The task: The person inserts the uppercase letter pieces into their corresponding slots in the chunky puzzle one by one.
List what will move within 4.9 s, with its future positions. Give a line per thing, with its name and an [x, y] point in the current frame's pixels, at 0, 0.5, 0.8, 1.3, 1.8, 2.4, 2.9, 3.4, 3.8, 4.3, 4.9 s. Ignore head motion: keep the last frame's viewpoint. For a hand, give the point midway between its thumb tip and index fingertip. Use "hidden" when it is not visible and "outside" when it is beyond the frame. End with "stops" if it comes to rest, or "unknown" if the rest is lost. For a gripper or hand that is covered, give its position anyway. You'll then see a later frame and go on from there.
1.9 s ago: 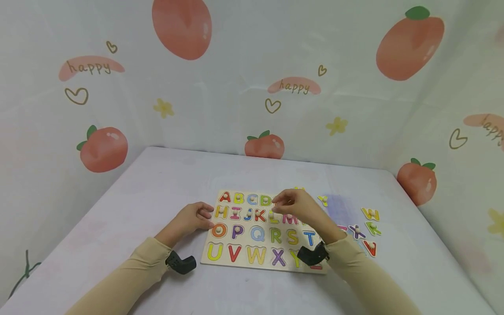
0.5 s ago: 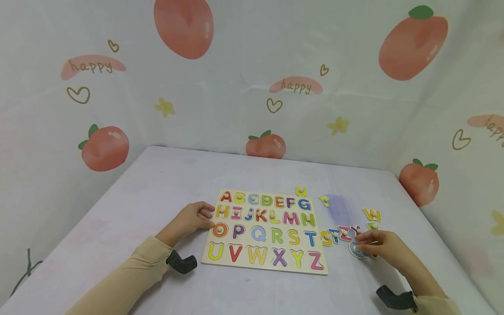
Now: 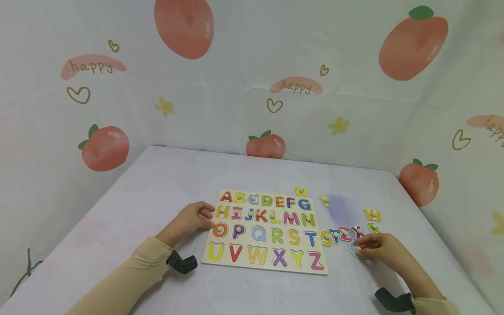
light blue letter Q piece: [358, 249] [356, 249] [345, 238] [300, 221] [263, 228] [257, 233] stops
right hand: [356, 251] [356, 250] [344, 242] [297, 225] [261, 230] [254, 234] [254, 235] [254, 235] [257, 230] [293, 212] [335, 217]

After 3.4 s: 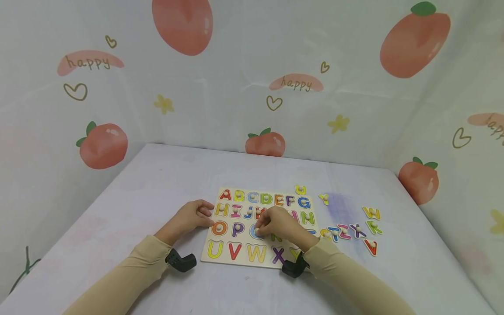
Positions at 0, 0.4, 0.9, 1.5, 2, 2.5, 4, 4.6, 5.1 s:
green letter R piece: [374, 227] [374, 227] [374, 227] [374, 227] [374, 227] [374, 227] [328, 213] [285, 225] [276, 232]
right hand: [254, 233] [257, 228] [292, 211] [335, 215] [361, 221] [377, 221] [326, 215] [284, 226] [274, 234]

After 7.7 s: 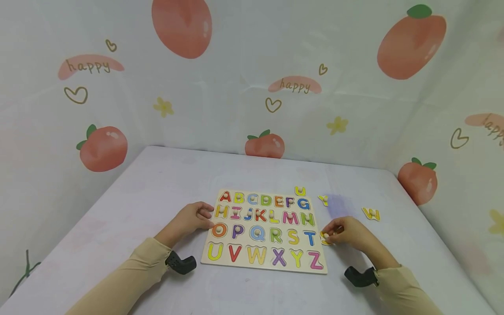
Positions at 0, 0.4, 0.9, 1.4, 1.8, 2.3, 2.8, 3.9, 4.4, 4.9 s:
yellow letter S piece: [325, 238] [325, 237] [315, 227] [295, 236] stops
right hand: [324, 240] [324, 240] [313, 230] [295, 237] [292, 239] [290, 239] [290, 239] [332, 228] [333, 237] [334, 238]

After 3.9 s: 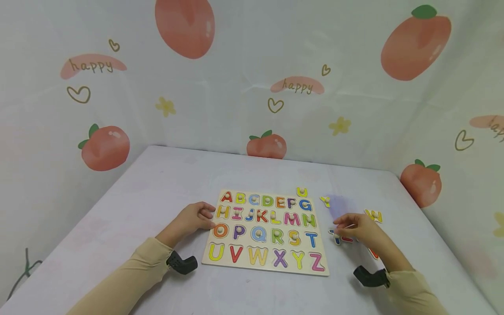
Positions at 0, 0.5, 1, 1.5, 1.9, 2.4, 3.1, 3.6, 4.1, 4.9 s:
blue letter T piece: [336, 236] [335, 236] [335, 236] [333, 231] [317, 231] [312, 238] stops
right hand: [333, 230] [335, 239] [336, 240] [331, 235] [316, 235] [310, 242] [309, 243] [311, 239] [320, 213] [300, 188]

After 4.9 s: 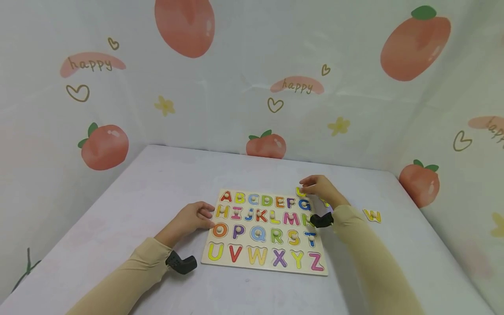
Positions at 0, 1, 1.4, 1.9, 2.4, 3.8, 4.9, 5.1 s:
yellow letter U piece: [300, 192] [298, 187] [267, 195] [220, 237] [214, 251] stops
right hand: [299, 188] [296, 187] [264, 197] [220, 242] [211, 256] [224, 241] [332, 226] [356, 232]

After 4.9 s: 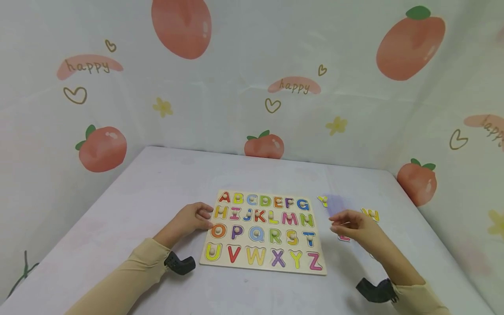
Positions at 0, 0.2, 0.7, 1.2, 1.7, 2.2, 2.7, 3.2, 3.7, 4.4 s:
red letter V piece: [371, 249] [371, 249] [369, 247] [369, 245] [322, 230] [264, 240] [233, 253] stops
right hand: [330, 225] [354, 231] [370, 249] [369, 245] [322, 232] [264, 242] [234, 253] [230, 254] [229, 255] [264, 227]

